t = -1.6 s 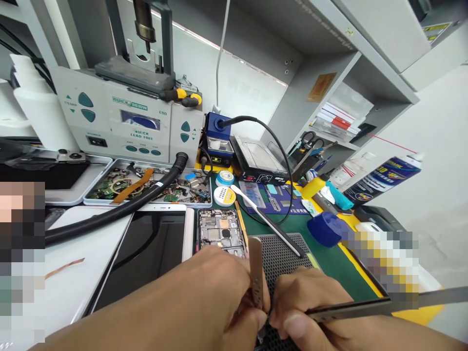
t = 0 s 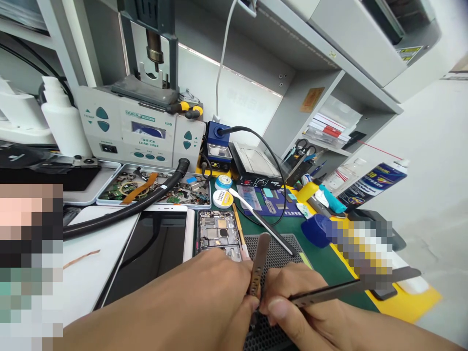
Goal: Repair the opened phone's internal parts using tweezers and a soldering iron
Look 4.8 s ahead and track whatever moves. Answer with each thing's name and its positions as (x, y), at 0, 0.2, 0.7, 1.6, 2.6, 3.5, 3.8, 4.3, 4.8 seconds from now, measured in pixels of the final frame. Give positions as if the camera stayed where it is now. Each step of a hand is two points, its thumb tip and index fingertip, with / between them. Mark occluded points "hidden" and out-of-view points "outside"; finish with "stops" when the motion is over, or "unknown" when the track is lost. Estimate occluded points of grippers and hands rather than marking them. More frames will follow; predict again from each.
left hand: (252, 297)/(253, 321) (254, 298)/(253, 324) (245, 298)/(248, 311) (243, 297)/(245, 303) (240, 291)/(248, 301) (245, 295)/(252, 304) (243, 296)/(250, 305) (244, 298)/(250, 308) (244, 300)/(252, 311)

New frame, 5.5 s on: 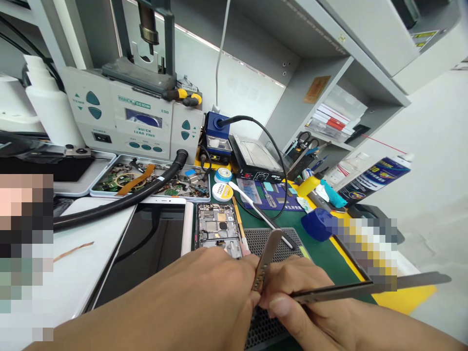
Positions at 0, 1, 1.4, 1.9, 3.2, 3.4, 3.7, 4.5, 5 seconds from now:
left hand: (242, 296)/(250, 308) (241, 296)/(252, 306) (250, 295)/(259, 286) (242, 292)/(254, 303) (239, 292)/(252, 299) (240, 294)/(250, 301) (238, 295)/(248, 301) (241, 291)/(250, 297) (245, 292)/(254, 298)
right hand: (277, 309)/(273, 319) (272, 308)/(269, 318) (274, 309)/(271, 317) (276, 307)/(271, 318) (271, 309)/(271, 318) (270, 305)/(269, 316) (276, 307)/(268, 314) (268, 304)/(267, 315) (269, 308)/(271, 320)

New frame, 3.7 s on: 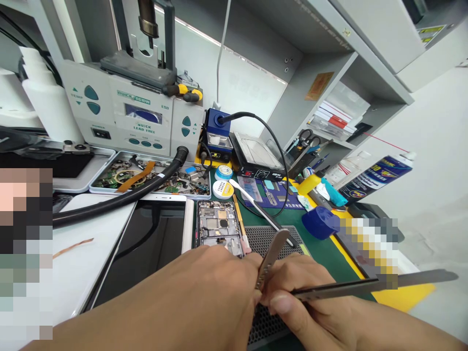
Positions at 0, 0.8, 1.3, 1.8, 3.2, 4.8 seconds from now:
right hand: (278, 305)/(269, 312) (269, 302)/(269, 312) (270, 306)/(272, 317) (271, 306)/(274, 317) (268, 305)/(273, 315) (267, 305)/(272, 312)

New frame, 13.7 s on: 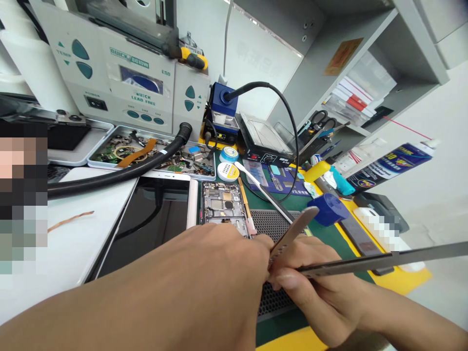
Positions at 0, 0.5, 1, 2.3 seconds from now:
metal tweezers with perforated grip: hidden (285, 239) (259, 243) (230, 268)
long flat metal tweezers: (373, 261) (373, 262) (330, 250) (329, 259)
right hand: (274, 282)/(279, 292) (274, 280)/(277, 293) (277, 274)/(286, 296) (287, 294)/(323, 308)

